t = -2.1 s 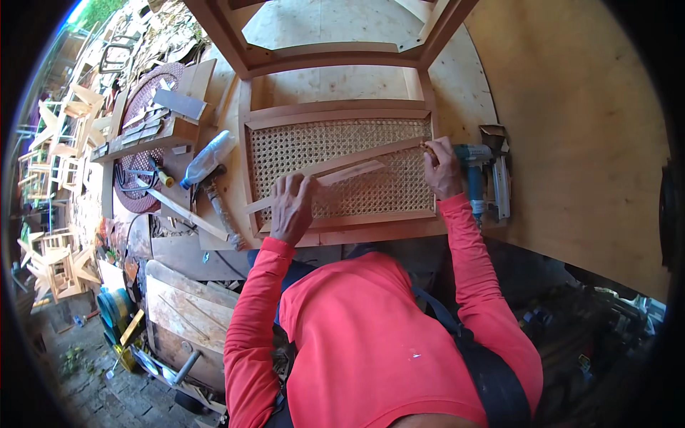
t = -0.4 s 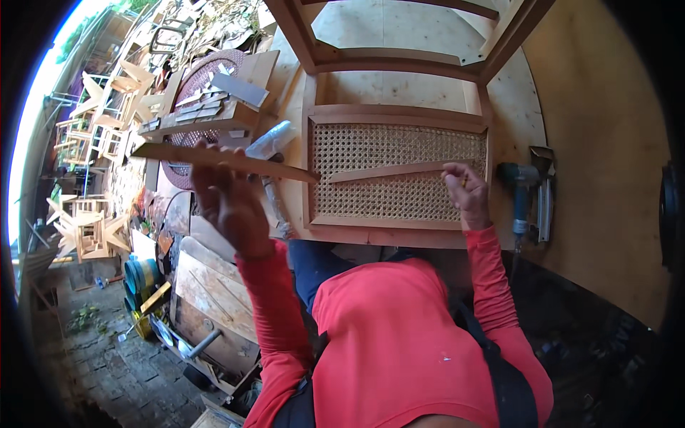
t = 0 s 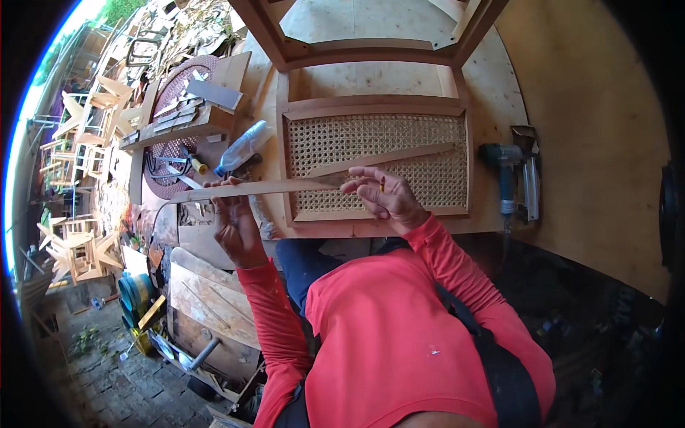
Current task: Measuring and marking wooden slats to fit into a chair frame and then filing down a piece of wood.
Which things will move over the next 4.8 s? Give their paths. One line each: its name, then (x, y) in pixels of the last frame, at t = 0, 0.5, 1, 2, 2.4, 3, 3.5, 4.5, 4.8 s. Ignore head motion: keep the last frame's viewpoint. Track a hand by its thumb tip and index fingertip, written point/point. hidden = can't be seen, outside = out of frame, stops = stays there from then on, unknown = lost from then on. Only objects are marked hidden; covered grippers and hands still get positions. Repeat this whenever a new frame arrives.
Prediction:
wooden slat with mitred end: (262, 187) (319, 216) (343, 171) (355, 164) (355, 165) (355, 165) (339, 170) stops
wooden slat with mitred end: (383, 157) (383, 157) (399, 157) (397, 156) (400, 156) (398, 156) (396, 155) (391, 155) (398, 154)
yellow pencil: (382, 185) (417, 197) (454, 167) (432, 139) (415, 149) (413, 149) (399, 150) stops
left hand: (214, 202)/(212, 184) (332, 229)/(326, 217) (342, 178)/(350, 165) (350, 169)/(355, 160) (347, 170)/(353, 160) (349, 170)/(354, 162) (348, 173)/(354, 161) (358, 176)/(361, 159) (368, 171)/(375, 159)
right hand: (363, 188)/(353, 178) (396, 199)/(388, 203) (445, 161)/(445, 156) (431, 139)/(422, 128) (409, 159)/(411, 144) (412, 155)/(410, 143) (400, 161)/(396, 149) (405, 159)/(397, 148) (405, 158)/(401, 145)

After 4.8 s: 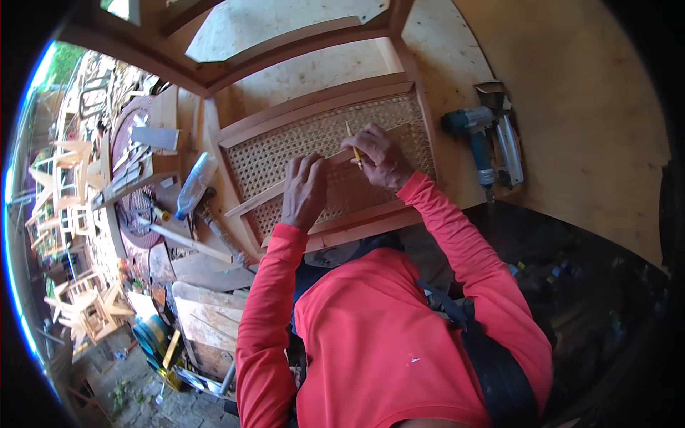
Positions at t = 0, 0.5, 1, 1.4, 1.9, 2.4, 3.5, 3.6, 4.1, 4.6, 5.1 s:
wooden slat with mitred end: (293, 184) (306, 175) (300, 182) (299, 182) (299, 179) (306, 210) (258, 228) stops
wooden slat with mitred end: (342, 157) (355, 149) (355, 149) (355, 149) (355, 149) (355, 149) (247, 176) (234, 179) (156, 191) (136, 210) (109, 209)
yellow pencil: (354, 147) (400, 143) (381, 146) (369, 142) (393, 152) (421, 160) hidden hidden hidden hidden hidden
left hand: (322, 177)/(326, 162) (316, 178)/(326, 164) (318, 181)/(327, 163) (320, 178)/(329, 163) (317, 179)/(328, 164) (332, 209)/(342, 197) (293, 231)/(270, 225) (257, 250)/(237, 245) (184, 292)/(181, 290) (152, 236)/(154, 235) (146, 226)/(143, 220)
right hand: (359, 152)/(349, 142) (396, 149)/(396, 138) (380, 150)/(378, 144) (370, 145)/(367, 139) (395, 156)/(395, 154) (417, 165)/(418, 160) (271, 199)/(267, 185) (249, 197)/(243, 182) (183, 205)/(174, 190) (160, 214)/(152, 203) (131, 209)/(120, 199)

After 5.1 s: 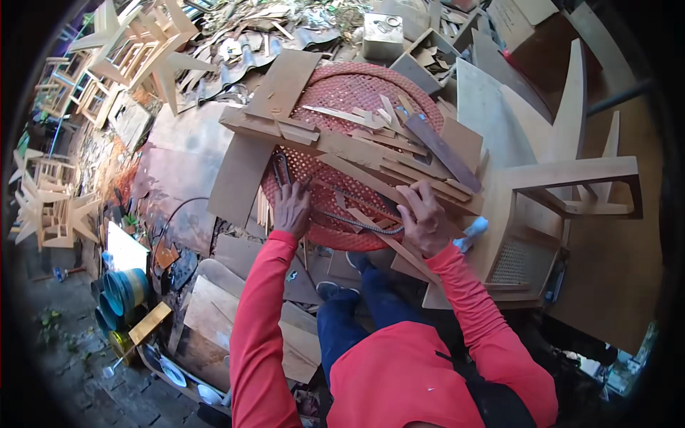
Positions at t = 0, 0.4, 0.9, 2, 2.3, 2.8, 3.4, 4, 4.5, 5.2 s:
wooden slat with mitred end: (372, 182) (378, 190) (334, 132) (296, 131) (294, 130) (287, 126) stops
hacksaw with rebar frame: (334, 203) (337, 208) (263, 266) (254, 116) (257, 128) (260, 120) (260, 121) (264, 122) (263, 121) (270, 120)
left hand: (304, 207)/(305, 196) (304, 210)/(306, 202) (246, 315)/(246, 317) (266, 185)/(246, 162) (273, 187)/(254, 165) (281, 179)/(261, 157) (283, 179)/(263, 158) (287, 179)/(270, 159) (290, 176)/(271, 157) (298, 174)/(280, 156)
right hand: (402, 209)/(402, 188) (410, 224)/(411, 201) (373, 158)/(358, 136) (324, 147)/(307, 135) (322, 147)/(306, 132) (304, 147)/(290, 122) (322, 153)/(293, 127) (304, 150)/(283, 124) stops

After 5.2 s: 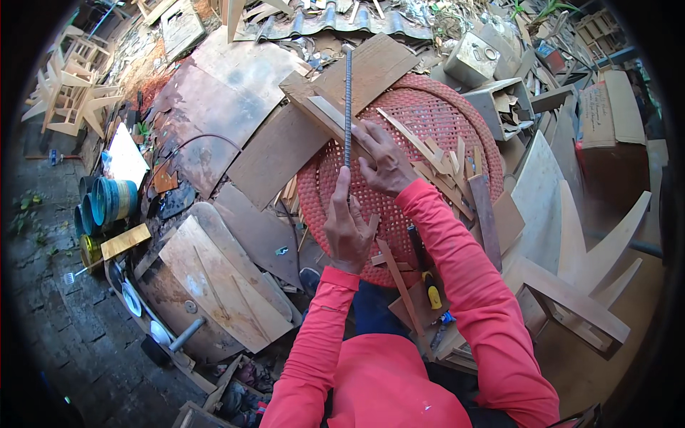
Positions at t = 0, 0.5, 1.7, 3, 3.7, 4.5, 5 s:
hacksaw with rebar frame: (349, 126) (343, 162) (346, 135) (345, 175) (344, 161) (343, 153) (340, 180)
left hand: (350, 196)/(341, 169) (342, 237)/(330, 214) (347, 216)/(337, 192) (349, 231)/(336, 209) (347, 219)/(332, 193) (343, 217)/(330, 191) (342, 244)/(330, 219)

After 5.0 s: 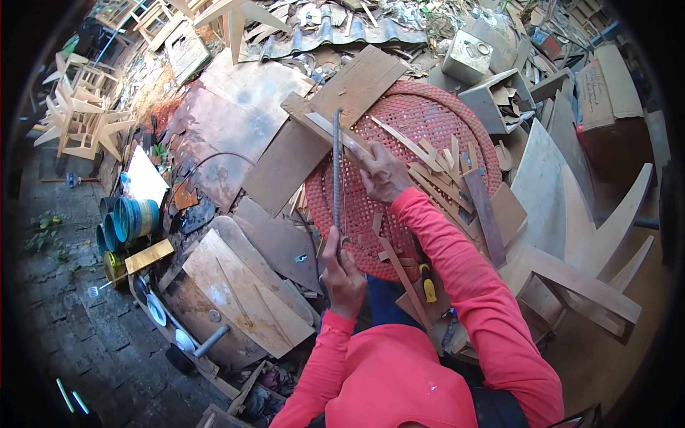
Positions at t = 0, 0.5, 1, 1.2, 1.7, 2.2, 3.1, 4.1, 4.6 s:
wooden slat with mitred end: (353, 146) (353, 144) (354, 143) (354, 140) (352, 145) (351, 148) (352, 147) (499, 244) (501, 346)
hacksaw with rebar frame: (338, 184) (340, 198) (339, 202) (335, 113) (331, 118) (331, 126) (329, 179) (329, 187) (327, 178)
left hand: (345, 241)/(331, 219) (346, 249)/(332, 226) (348, 251)/(334, 229) (340, 176)/(329, 155) (341, 187)/(329, 164) (341, 193)/(326, 170) (335, 248)/(323, 227) (358, 222)/(350, 202) (350, 205)/(344, 185)
right hand: (365, 172)/(353, 143) (366, 171)/(353, 141) (367, 172)/(355, 142) (366, 171)/(354, 141) (365, 172)/(353, 144) (364, 174)/(352, 147) (363, 173)/(354, 140) (501, 266)/(512, 250) (490, 361)/(501, 359)

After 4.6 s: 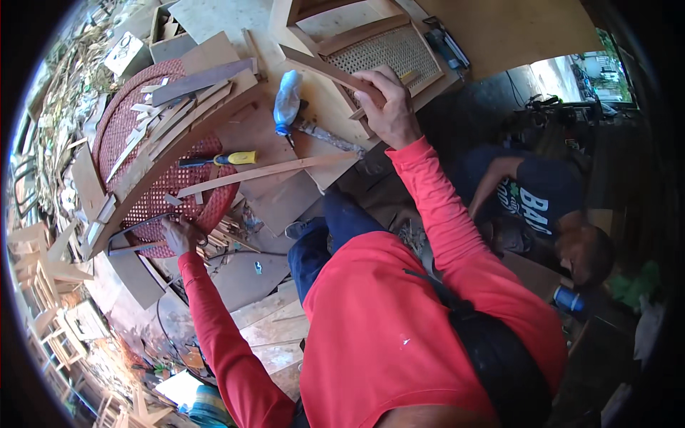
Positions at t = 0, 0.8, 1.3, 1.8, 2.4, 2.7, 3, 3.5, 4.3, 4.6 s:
wooden slat with mitred end: (385, 96) (385, 96) (387, 93) (391, 76) (405, 64) stops
wooden slat with mitred end: (334, 74) (351, 59) (304, 96) (302, 101) (332, 92) (328, 95) (328, 95) (326, 96) (329, 99) (333, 97)
left hand: (181, 215)/(165, 216) (335, 106)/(327, 96) (321, 117)/(311, 115) (329, 128)/(304, 106) (347, 108)/(330, 88) (341, 105)/(322, 87) (340, 104)/(322, 86) (337, 108)/(318, 85) (343, 122)/(317, 87) (348, 120)/(323, 83)
right hand: (359, 93)/(358, 76) (350, 84)/(340, 81) (382, 97)/(373, 85) (393, 84)/(388, 79) (359, 53)/(354, 34) (333, 55)/(322, 41) (332, 52)/(322, 41) (372, 126)/(366, 116) (375, 126)/(374, 119) (375, 124)/(375, 119)

